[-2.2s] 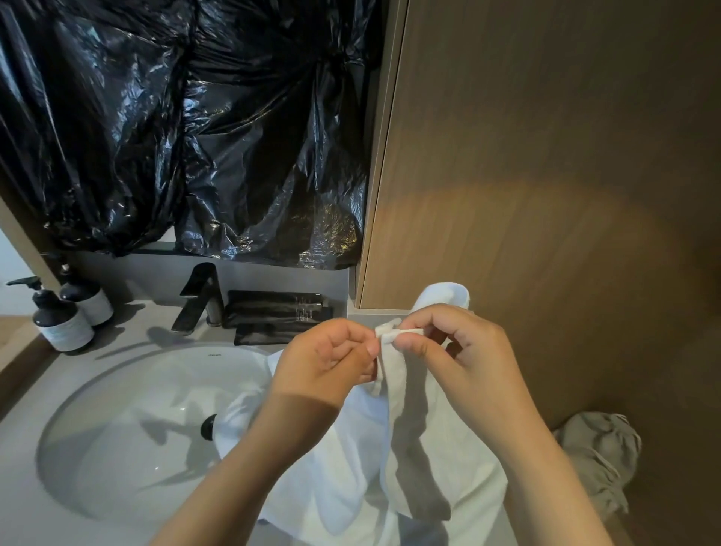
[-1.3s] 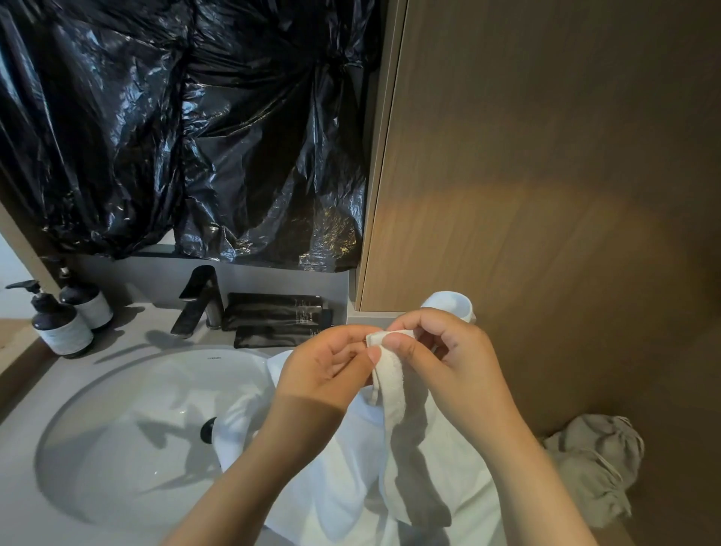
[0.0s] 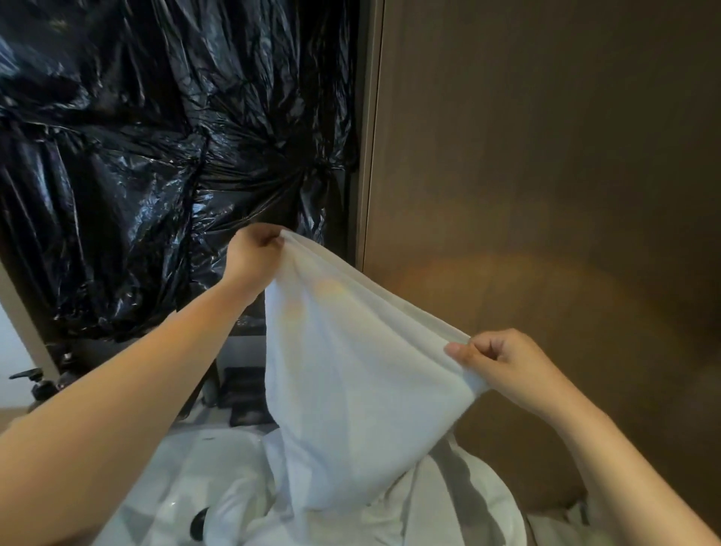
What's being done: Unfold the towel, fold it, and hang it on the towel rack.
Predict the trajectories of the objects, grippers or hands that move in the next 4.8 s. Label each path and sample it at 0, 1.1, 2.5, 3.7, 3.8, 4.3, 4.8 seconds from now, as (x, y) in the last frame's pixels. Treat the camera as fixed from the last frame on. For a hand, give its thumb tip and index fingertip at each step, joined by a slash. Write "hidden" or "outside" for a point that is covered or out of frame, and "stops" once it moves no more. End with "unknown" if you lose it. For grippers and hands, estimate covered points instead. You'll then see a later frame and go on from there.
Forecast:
white hand towel: (355, 388) (390, 271) (403, 465) (411, 421) (413, 412) (446, 358) (436, 309)
left hand: (272, 237)/(287, 229) (253, 135)/(270, 127) (376, 418)/(380, 408) (379, 416)/(370, 433) (373, 411)/(365, 430) (341, 360)/(326, 387) (309, 197)/(306, 215)
right hand: (447, 345)/(486, 378) (541, 146)/(553, 156) (406, 408)/(396, 412) (458, 314)/(447, 321) (471, 296)/(460, 303) (537, 205)/(523, 215) (605, 164)/(584, 181)

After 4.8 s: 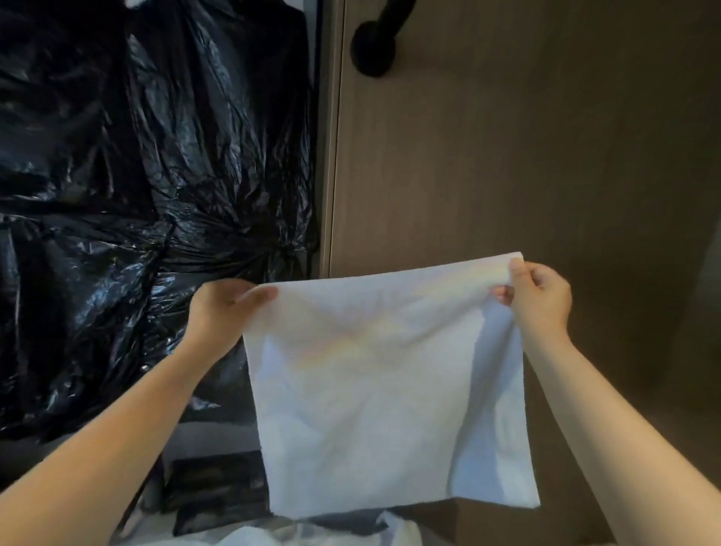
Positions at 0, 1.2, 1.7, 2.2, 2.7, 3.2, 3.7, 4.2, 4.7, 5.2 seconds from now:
white hand towel: (394, 388) (339, 516) (341, 542) outside (366, 518) (393, 467) (414, 422) (394, 363) (380, 389) (385, 413)
left hand: (272, 284)/(269, 301) (364, 428)/(359, 420) (330, 499)/(323, 482) (352, 513)/(345, 508) (342, 516)/(340, 537) (304, 518)/(306, 533) (267, 418)/(262, 439) (273, 252)/(274, 247) (259, 258)/(250, 273) (268, 261)/(266, 265)
right hand: (521, 256)/(507, 269) (395, 434)/(387, 413) (376, 469)/(367, 483) (360, 468)/(354, 472) (398, 406)/(393, 418) (442, 319)/(431, 329) (487, 296)/(475, 300) (528, 242)/(529, 245) (516, 264)/(507, 280) (535, 272)/(523, 300)

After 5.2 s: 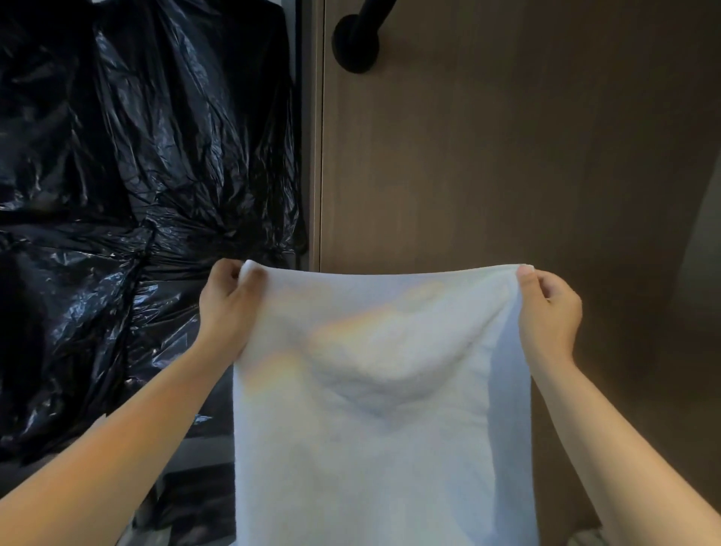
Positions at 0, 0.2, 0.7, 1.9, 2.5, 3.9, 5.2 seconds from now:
white hand towel: (383, 417) (380, 459) (391, 505) outside outside outside (311, 452)
left hand: (256, 265)/(254, 269) (268, 317)/(263, 324) (303, 373)/(298, 379) (334, 469)/(339, 469) (326, 473)/(335, 474) (298, 440)/(295, 416) (328, 320)/(334, 297)
right hand: (527, 266)/(517, 295) (497, 319)/(494, 343) (474, 374)/(472, 383) (365, 476)/(351, 444) (352, 475)/(358, 471) (384, 478)/(383, 488) (368, 335)/(364, 304)

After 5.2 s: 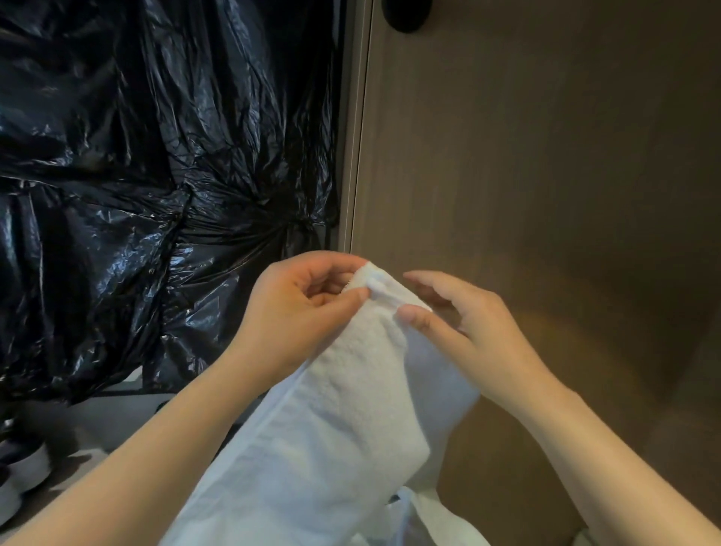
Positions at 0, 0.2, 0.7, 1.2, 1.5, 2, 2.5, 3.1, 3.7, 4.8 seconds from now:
white hand towel: (338, 417) (344, 432) (377, 437) (353, 529) outside outside outside outside outside outside
left hand: (362, 290)/(370, 266) (361, 305)/(366, 277) (338, 367)/(343, 359) (332, 442)/(327, 460) outside outside outside outside outside outside
right hand: (403, 308)/(397, 277) (383, 307)/(390, 330) (382, 288)/(395, 313) (474, 373)/(485, 413) (517, 519)/outside outside outside outside outside outside

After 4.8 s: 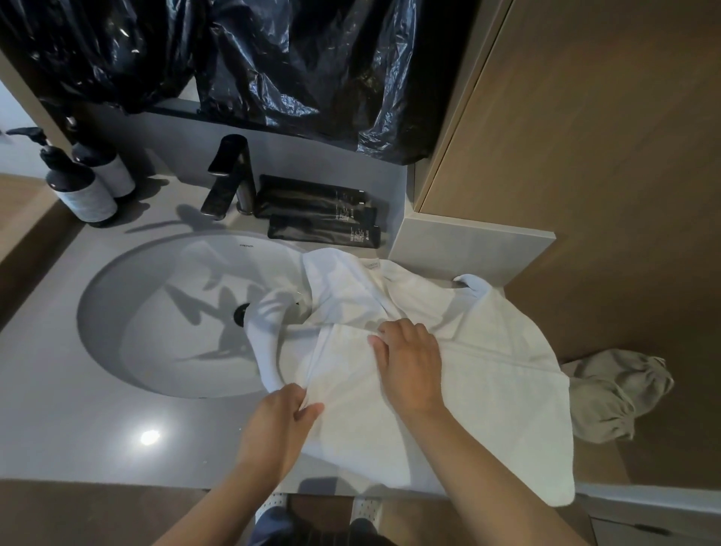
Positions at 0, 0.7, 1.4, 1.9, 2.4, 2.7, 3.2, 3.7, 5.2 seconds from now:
white hand towel: (426, 414) (429, 417) (427, 414) (423, 413) (437, 418) (451, 417) (470, 432) (447, 402) hidden
left hand: (319, 400)/(297, 415) (326, 338)/(313, 359) (339, 338)/(319, 346) (471, 389)/(472, 374) (491, 407)/(495, 369) (493, 409)/(488, 368) (515, 417)/(502, 386) (478, 353)/(470, 345) unknown
right hand: (377, 336)/(384, 340) (404, 388)/(406, 357) (492, 390)/(519, 362) (556, 446)/(544, 453) (563, 467)/(560, 494) (605, 466)/(602, 473) (581, 339)/(563, 334) (516, 262)/(501, 262) unknown

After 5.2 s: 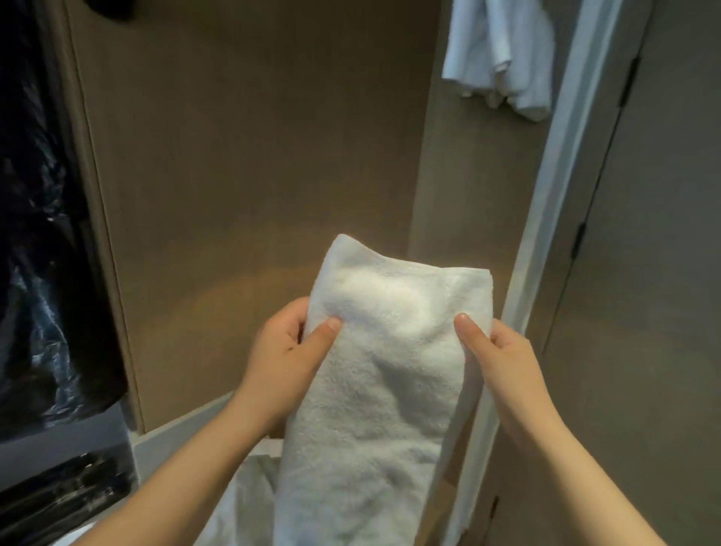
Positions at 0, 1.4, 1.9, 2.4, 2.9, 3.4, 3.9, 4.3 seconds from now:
white hand towel: (383, 400) (404, 195) (423, 171) (448, 160) (448, 117) (424, 59) (396, 69) (412, 74)
left hand: (339, 316)/(343, 314) (373, 134)/(372, 132) (404, 115)/(420, 66) (428, 97)/(440, 57) (450, 11)/outside outside outside outside
right hand: (459, 313)/(454, 344) (436, 130)/(434, 156) (431, 108)/(429, 128) (461, 111)/(467, 113) (480, 59)/(480, 22) outside outside outside

